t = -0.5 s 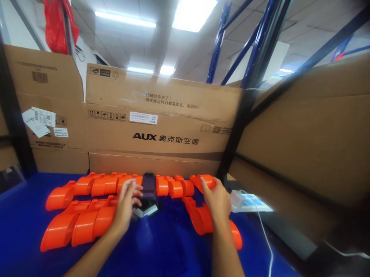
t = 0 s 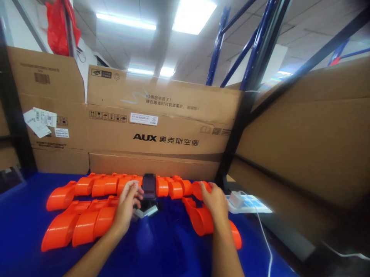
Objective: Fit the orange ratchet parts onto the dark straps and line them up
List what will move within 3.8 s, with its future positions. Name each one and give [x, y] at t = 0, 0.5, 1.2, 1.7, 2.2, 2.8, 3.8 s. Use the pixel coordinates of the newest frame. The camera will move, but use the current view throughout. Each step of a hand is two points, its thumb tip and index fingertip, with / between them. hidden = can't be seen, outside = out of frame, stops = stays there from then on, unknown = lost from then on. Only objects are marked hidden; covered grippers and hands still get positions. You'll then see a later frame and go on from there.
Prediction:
orange tape dispenser: [200, 190] [199, 194] [199, 199] stops
orange tape dispenser: hidden hidden [210, 190] [206, 180] [176, 179] hidden [148, 227]
orange tape dispenser: [235, 236] [237, 237] [243, 243] [237, 241] stops
left hand: [137, 184]/[139, 184] [138, 185]/[140, 185] [141, 186]/[142, 188] [142, 187]/[143, 188] [147, 189]/[146, 179] unknown
right hand: [202, 183]/[208, 182] [210, 187]/[218, 181] [209, 190]/[215, 184] [209, 182]/[212, 181] [186, 182]/[195, 187] [158, 195]/[158, 198] [159, 200]/[162, 206]

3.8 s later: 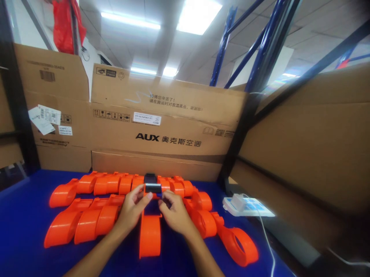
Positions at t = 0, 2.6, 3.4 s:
orange tape dispenser: [150, 227] [135, 210] [152, 226]
left hand: [152, 192]/[152, 184] [129, 178]/[134, 188] [153, 192]/[154, 186]
right hand: [161, 200]/[164, 207] [152, 202]/[151, 206] [161, 195]/[157, 186]

